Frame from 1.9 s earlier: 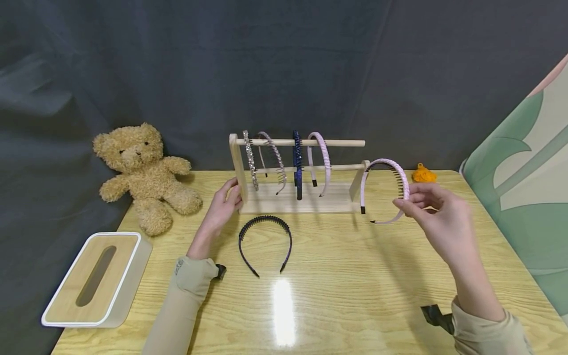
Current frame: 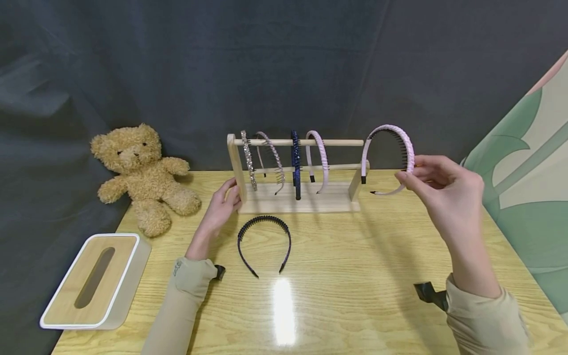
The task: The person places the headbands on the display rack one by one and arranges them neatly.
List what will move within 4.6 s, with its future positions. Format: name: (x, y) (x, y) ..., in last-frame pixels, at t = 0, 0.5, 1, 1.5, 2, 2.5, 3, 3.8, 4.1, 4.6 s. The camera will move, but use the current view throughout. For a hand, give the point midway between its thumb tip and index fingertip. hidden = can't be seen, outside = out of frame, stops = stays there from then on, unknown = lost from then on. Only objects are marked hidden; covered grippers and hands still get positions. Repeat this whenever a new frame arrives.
pink toothed headband: (397, 129) (390, 122) (380, 118) (361, 116) (351, 115) (346, 119) (342, 126) (339, 133) (340, 136) (341, 137)
right hand: (410, 171) (400, 162) (389, 158) (370, 154) (360, 153) (354, 157) (351, 162) (348, 165) (351, 166) (357, 163)

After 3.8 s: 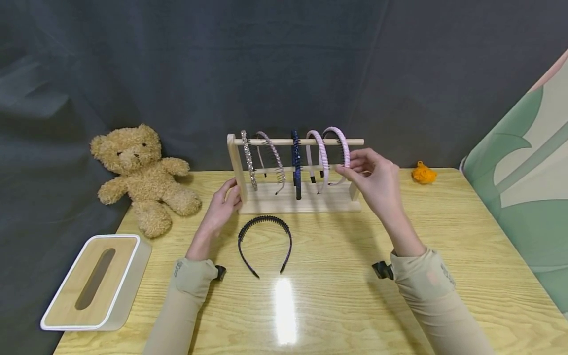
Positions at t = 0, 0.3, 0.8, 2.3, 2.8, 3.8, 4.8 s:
right hand: (349, 164) (352, 166) (358, 162) (286, 220) (286, 223) (288, 223) (297, 221)

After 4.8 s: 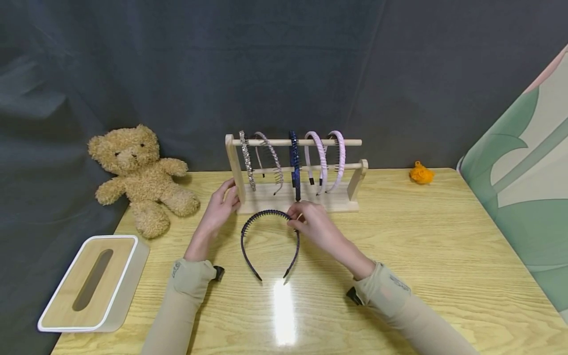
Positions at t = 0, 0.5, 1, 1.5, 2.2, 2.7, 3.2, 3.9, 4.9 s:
navy beaded headband: (270, 212) (274, 210) (287, 208) (311, 198) (352, 181) (392, 153) (408, 123) (390, 105) (352, 122)
right hand: (295, 221) (300, 220) (317, 221) (343, 216) (386, 208) (423, 192) (431, 163) (404, 146) (368, 155)

